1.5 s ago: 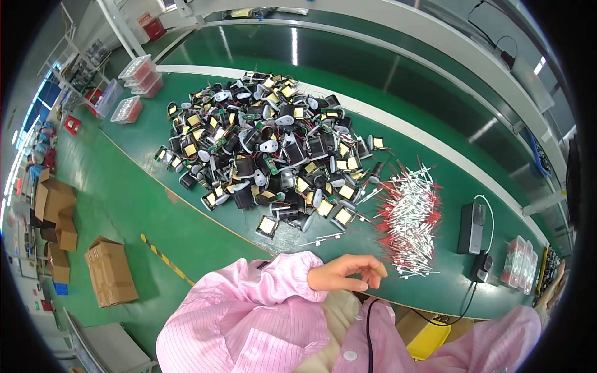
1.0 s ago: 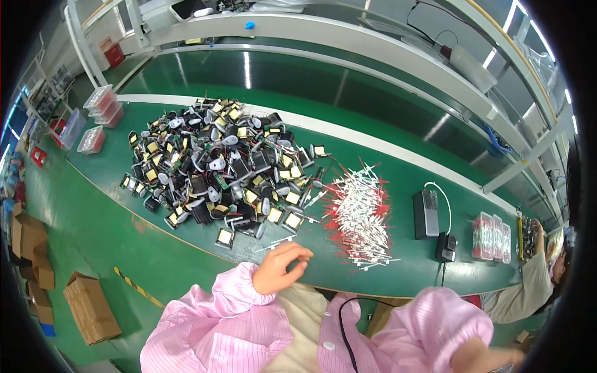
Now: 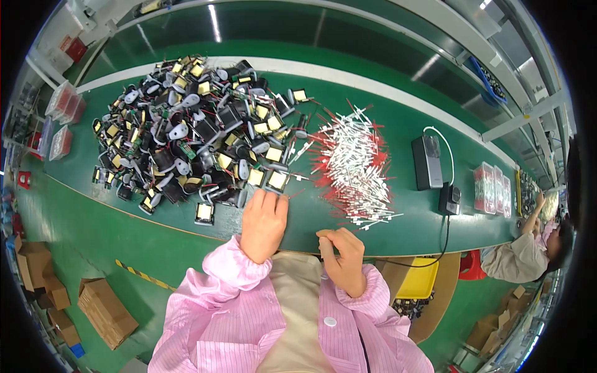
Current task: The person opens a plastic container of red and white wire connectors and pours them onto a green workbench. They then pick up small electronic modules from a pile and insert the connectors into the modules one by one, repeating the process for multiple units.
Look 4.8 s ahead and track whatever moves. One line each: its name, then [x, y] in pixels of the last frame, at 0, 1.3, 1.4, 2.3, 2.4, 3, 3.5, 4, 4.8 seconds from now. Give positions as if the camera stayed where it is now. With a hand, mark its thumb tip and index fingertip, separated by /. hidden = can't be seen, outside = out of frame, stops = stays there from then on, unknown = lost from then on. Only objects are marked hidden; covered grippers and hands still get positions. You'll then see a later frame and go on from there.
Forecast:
black module with grey cap: [276, 180] [276, 180] [276, 180] [298, 211] [291, 204] [277, 235] [277, 232] [276, 235] [279, 213]
white connector with red wires: hidden [297, 232] [322, 224] [324, 218] [326, 216] [319, 240] [329, 229] [332, 228] [356, 208]
left hand: [281, 212]/[284, 198] [293, 245]/[289, 225] [278, 217]/[282, 203] [286, 203]/[294, 198] [277, 196]/[291, 194] [299, 254]/[298, 251] [299, 247]/[301, 243] [298, 242]/[301, 235] [280, 231]/[295, 201]
right hand: [323, 238]/[320, 235] [305, 235]/[299, 228] [328, 224]/[324, 219] [325, 230]/[327, 218] [326, 230]/[331, 217] [313, 253]/[318, 244] [326, 239]/[327, 231] [310, 244]/[312, 236] [338, 221]/[338, 221]

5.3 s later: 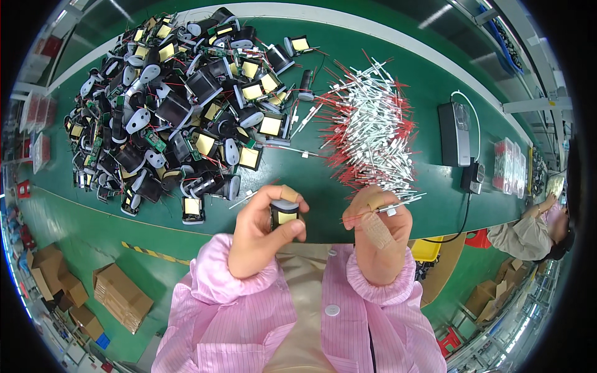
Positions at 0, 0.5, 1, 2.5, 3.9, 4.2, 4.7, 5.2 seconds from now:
black module with grey cap: [285, 214] [292, 238] [284, 239] [286, 236] [283, 227] [281, 231] [281, 236] [376, 48]
white connector with red wires: [389, 208] [374, 250] [356, 258] [323, 238] [317, 229] [312, 230] [311, 240] [403, 60]
left hand: [296, 223]/[299, 197] [311, 246]/[294, 222] [307, 244]/[289, 222] [310, 236]/[296, 218] [293, 243]/[296, 209] [294, 247]/[294, 217] [295, 250]/[295, 221] [205, 222]/[186, 219]
right hand: [362, 215]/[363, 214] [331, 245]/[339, 240] [319, 245]/[322, 240] [324, 243]/[327, 229] [320, 239]/[322, 223] [310, 240]/[316, 224] [308, 248]/[315, 234] [411, 54]/[406, 74]

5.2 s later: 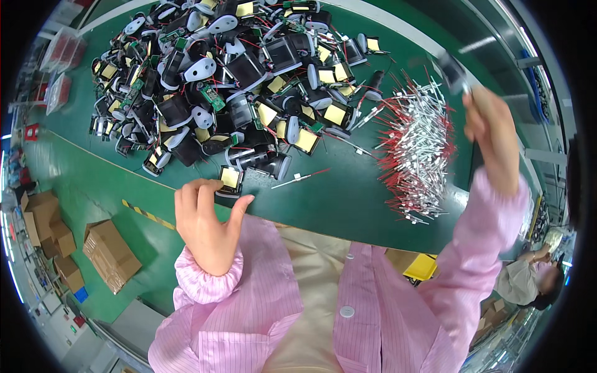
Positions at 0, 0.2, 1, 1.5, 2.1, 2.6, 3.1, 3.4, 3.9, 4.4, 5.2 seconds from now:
black module with grey cap: [452, 73] [451, 36] [494, 80] stops
black module with grey cap: [229, 180] [236, 179] [224, 202] [320, 181] [355, 207] [346, 214] [357, 230] [355, 243] [352, 241] [356, 231] [360, 213]
white connector with red wires: [298, 178] [298, 178] [308, 190] [419, 216] [393, 239] [411, 230] [444, 226] [426, 251] [411, 255] [405, 248] [403, 229]
left hand: [238, 197]/[220, 190] [248, 193]/[232, 179] [225, 199]/[211, 166] [329, 216]/[341, 212] [360, 242]/[364, 240] [346, 246]/[354, 244] [353, 242]/[354, 187] [349, 256]/[357, 221] [355, 255]/[353, 219] [352, 248]/[352, 213] [351, 247]/[349, 207]
right hand: [475, 87]/[465, 102] [468, 45]/[455, 51] [326, 201]/[329, 195] [410, 218]/[402, 209] [377, 250]/[377, 234] [375, 263]/[375, 229] [393, 231]/[396, 231] [371, 247]/[377, 244] [362, 249]/[369, 240] [358, 244]/[364, 234] [352, 237]/[362, 226]

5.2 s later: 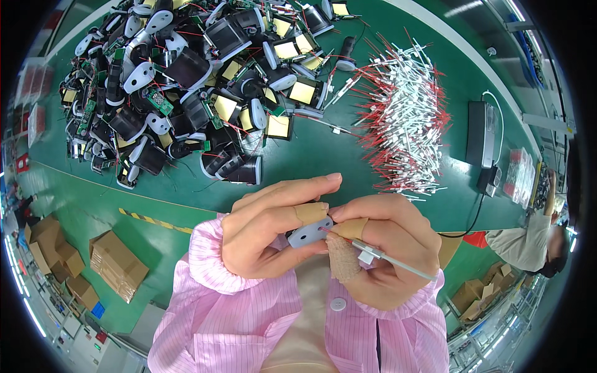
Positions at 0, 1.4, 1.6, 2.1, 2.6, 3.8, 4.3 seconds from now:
black module with grey cap: [309, 232] [289, 250] [297, 269] [319, 264] [347, 196] [490, 39] [490, 39]
black module with grey cap: [245, 171] [245, 171] [245, 171] [245, 171] [245, 171] [227, 181] [322, 201]
white connector with red wires: [368, 251] [330, 243] [337, 260] [342, 261] [375, 192] [498, 51] [498, 51]
white connector with red wires: [337, 130] [337, 130] [337, 130] [337, 130] [337, 130] [340, 133] [363, 226]
left hand: [329, 246]/[319, 204] [323, 258]/[316, 210] [311, 261]/[316, 209] [319, 259]/[319, 228] [297, 225]/[296, 183] [207, 210]/[233, 166] [337, 228]/[341, 222]
right hand: [328, 236]/[337, 225] [342, 234]/[344, 221] [345, 246]/[348, 237] [343, 261]/[349, 251] [385, 199]/[390, 198] [354, 152]/[346, 147] [374, 221]/[369, 211]

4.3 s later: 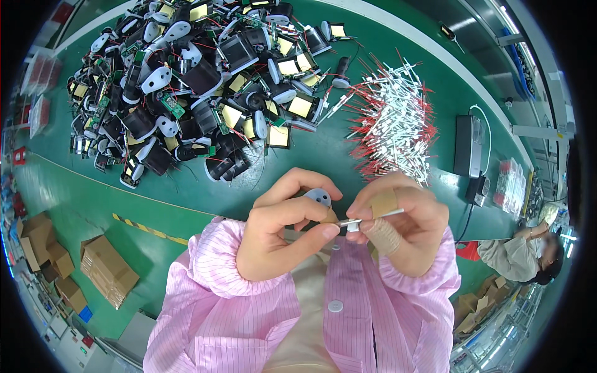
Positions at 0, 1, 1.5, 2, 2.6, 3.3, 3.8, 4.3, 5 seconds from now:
black module with grey cap: [316, 200] [313, 212] [322, 234] [318, 238] [315, 227] [314, 222] [312, 218] [310, 211] [314, 225]
white connector with red wires: [354, 223] [383, 233] [396, 241] [379, 258] [368, 244] [366, 232] [337, 211] [336, 209] [331, 223]
left hand: [330, 229]/[333, 222] [318, 235]/[329, 227] [320, 253]/[321, 213] [324, 263]/[321, 224] [323, 263]/[321, 218] [319, 265]/[319, 217] [318, 256]/[318, 204] [314, 246]/[314, 203] [314, 247]/[320, 213]
right hand: [363, 219]/[359, 209] [347, 238]/[352, 237] [350, 236]/[355, 235] [342, 247]/[346, 242] [336, 243]/[343, 233] [332, 242]/[341, 232] [333, 248]/[344, 226] [342, 227]/[347, 208] [334, 243]/[341, 234]

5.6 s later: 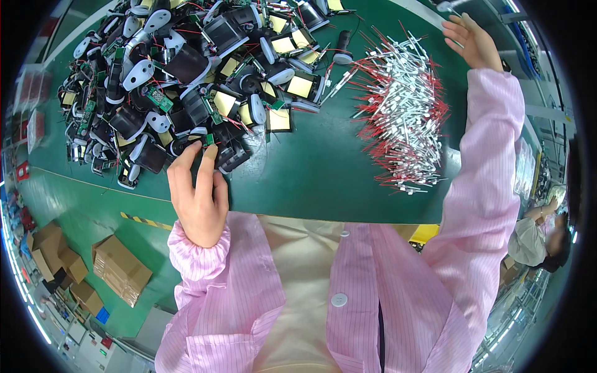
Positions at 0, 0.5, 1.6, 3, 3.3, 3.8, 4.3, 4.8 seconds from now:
black module with grey cap: [221, 154] [218, 166] [256, 177] [302, 196] [310, 206] [326, 226] [325, 222] [325, 216]
white connector with red wires: [345, 77] hidden [393, 173] [389, 226] [406, 220] [407, 239] [397, 242] [391, 236]
left hand: [209, 175]/[211, 147] [214, 178]/[202, 157] [208, 160]/[262, 152] [326, 228]/[337, 220] [324, 224]/[338, 194] [339, 240]/[333, 200] [340, 236]/[335, 198] [339, 234]/[335, 193]
right hand: [462, 13]/[446, 16] [345, 99]/[339, 92] [401, 171]/[403, 160] [351, 232]/[358, 222] [366, 221]/[374, 217] [365, 226]/[373, 229] [360, 226]/[368, 224] [353, 222]/[365, 218]

